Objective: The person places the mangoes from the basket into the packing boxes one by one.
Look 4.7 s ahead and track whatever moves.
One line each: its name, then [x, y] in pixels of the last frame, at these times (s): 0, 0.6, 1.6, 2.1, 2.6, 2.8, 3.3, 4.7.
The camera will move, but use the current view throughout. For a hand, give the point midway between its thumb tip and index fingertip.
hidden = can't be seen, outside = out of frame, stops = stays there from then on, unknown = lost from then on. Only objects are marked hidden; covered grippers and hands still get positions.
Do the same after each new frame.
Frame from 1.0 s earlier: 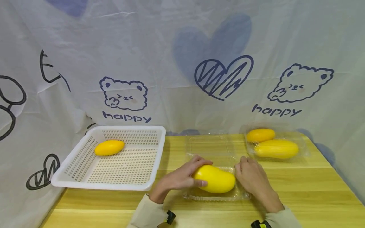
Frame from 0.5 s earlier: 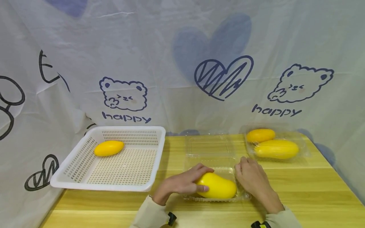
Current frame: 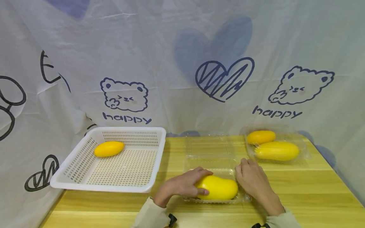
left hand: [208, 179] [208, 180] [207, 180] [207, 177] [189, 156] [178, 148] [153, 133] [122, 138]

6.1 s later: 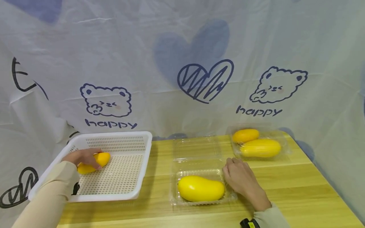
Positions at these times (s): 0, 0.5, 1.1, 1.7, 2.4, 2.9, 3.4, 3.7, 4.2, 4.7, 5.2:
small orange-yellow mango: [94, 163] [94, 160] [95, 151] [104, 145] [110, 140] [112, 142] [125, 145] [129, 146] [137, 151] [151, 152] [166, 156]
left hand: [105, 158] [105, 152] [109, 148] [115, 137] [120, 126] [120, 125] [128, 127] [132, 127] [143, 129] [158, 137] [173, 143]

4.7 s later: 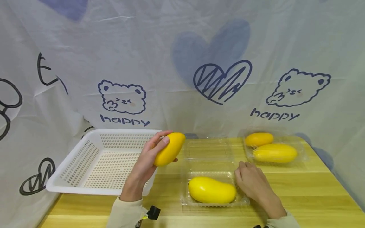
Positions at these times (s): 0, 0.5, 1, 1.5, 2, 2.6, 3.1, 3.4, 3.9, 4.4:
small orange-yellow mango: [169, 149] [185, 154] [191, 153] [196, 153] [202, 159] [208, 166] [213, 170] [212, 171] [213, 173] [218, 174]
left hand: [171, 135] [186, 142] [190, 145] [192, 144] [201, 151] [208, 159] [212, 164] [211, 166] stops

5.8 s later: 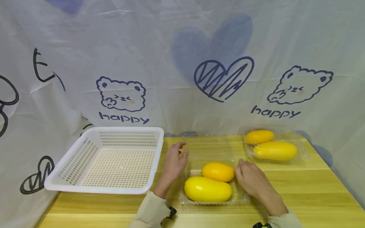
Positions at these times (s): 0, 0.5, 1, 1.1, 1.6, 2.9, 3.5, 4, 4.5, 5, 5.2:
clear plastic clamshell box: [211, 174] [211, 174] [211, 172] [211, 172] [211, 171] [210, 168] [207, 164] stops
left hand: [185, 146] [181, 148] [183, 149] [184, 149] [184, 148] [188, 136] [187, 140] [191, 146] [192, 153] [192, 157] [191, 158]
right hand: [234, 166] [234, 166] [234, 162] [234, 163] [235, 167] [233, 161] [228, 154] [227, 149] [229, 154] [230, 162] [230, 165]

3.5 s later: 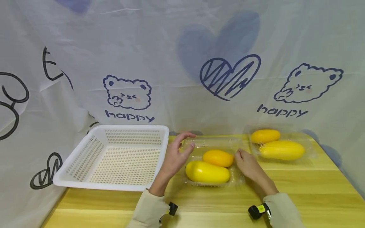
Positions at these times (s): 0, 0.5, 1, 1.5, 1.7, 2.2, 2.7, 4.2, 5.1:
clear plastic clamshell box: [213, 162] [212, 159] [213, 159] [213, 160] [213, 160] [212, 160] [211, 160] [210, 158] [210, 155]
left hand: [193, 138] [197, 145] [197, 152] [197, 155] [197, 156] [198, 158] [216, 175] [230, 171] [234, 166]
right hand: [233, 153] [233, 149] [235, 153] [236, 161] [235, 164] [236, 172] [236, 173] [235, 171] [236, 164]

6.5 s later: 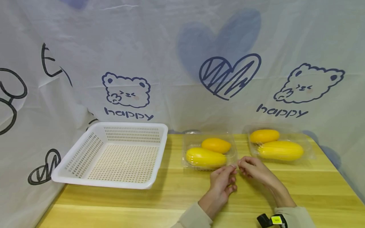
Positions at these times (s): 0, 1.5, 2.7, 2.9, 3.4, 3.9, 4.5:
left hand: [232, 164] [196, 149] [185, 149] [185, 150] stops
right hand: [235, 162] [233, 161] [236, 157] [236, 156] [223, 168] [204, 167] [191, 157]

